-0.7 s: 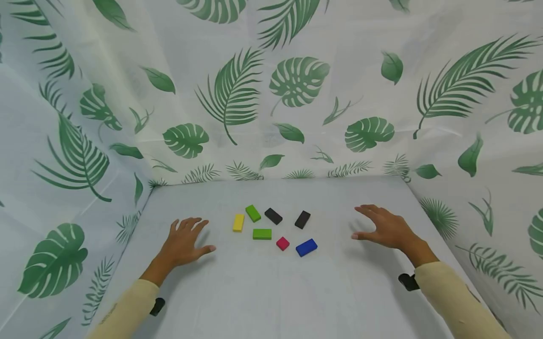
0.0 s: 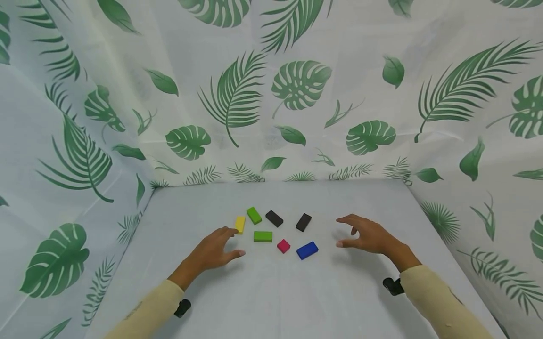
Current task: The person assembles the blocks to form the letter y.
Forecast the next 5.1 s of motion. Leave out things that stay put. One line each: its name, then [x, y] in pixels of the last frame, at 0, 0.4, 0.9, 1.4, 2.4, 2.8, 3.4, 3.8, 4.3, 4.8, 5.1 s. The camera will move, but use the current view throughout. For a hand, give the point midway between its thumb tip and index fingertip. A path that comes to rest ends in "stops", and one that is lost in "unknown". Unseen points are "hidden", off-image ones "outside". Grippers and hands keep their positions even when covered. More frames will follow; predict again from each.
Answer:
small red square block: [283, 246] [283, 246] [283, 246] [283, 246] [284, 246] [285, 248] [287, 253] stops
left hand: [251, 243] [269, 245] [286, 248] [295, 247] [296, 247] [297, 248] [298, 253] [300, 256] stops
right hand: [345, 232] [335, 236] [324, 242] [320, 247] [316, 249] [317, 251] [316, 248] [317, 247] [317, 246] [315, 247] [313, 248]

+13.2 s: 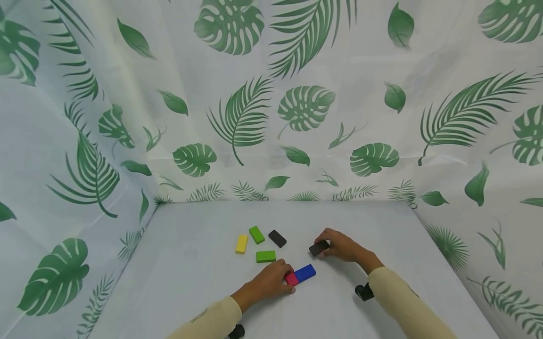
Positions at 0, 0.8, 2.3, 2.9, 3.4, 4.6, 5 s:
black rectangular block: [319, 248] [325, 252] [323, 261] stops
right hand: [326, 248] [332, 253] [330, 261] [328, 264] stops

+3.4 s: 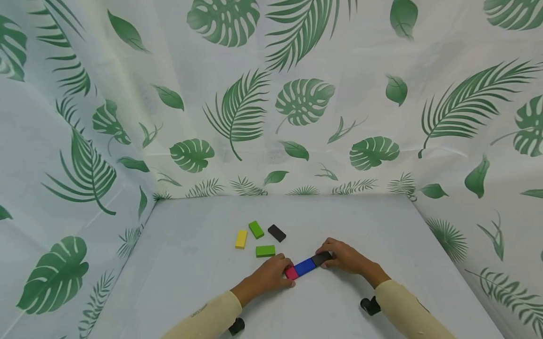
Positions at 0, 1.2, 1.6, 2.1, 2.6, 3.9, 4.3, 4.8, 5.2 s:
left hand: [302, 275] [303, 275] [302, 275] [303, 275] [303, 275] [303, 276] [303, 275] [289, 254] [278, 249]

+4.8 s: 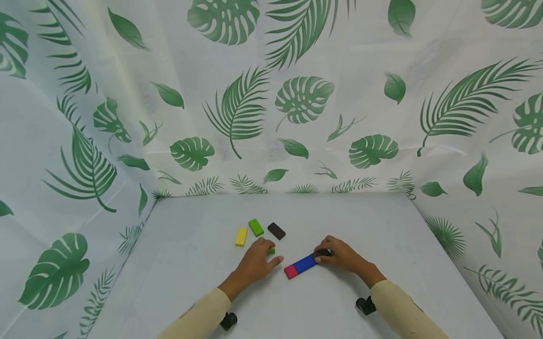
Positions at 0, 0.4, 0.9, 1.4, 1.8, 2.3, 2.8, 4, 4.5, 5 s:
left hand: [288, 251] [278, 247] [277, 248] [279, 247] [280, 246] [277, 245] [274, 245] [274, 245] [276, 244] [281, 245]

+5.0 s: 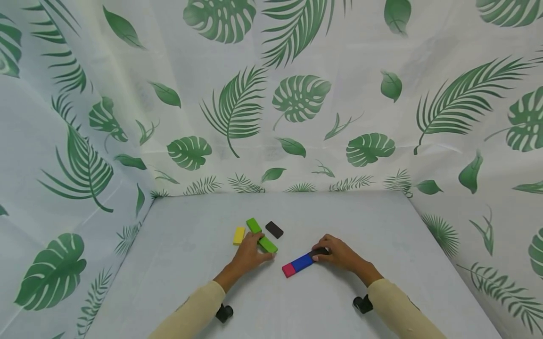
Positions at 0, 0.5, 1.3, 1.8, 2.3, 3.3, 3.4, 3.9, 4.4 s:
green rectangular block: [267, 245] [271, 247] [274, 250] [278, 252] [279, 254] stops
left hand: [279, 244] [281, 245] [285, 249] [288, 251] stops

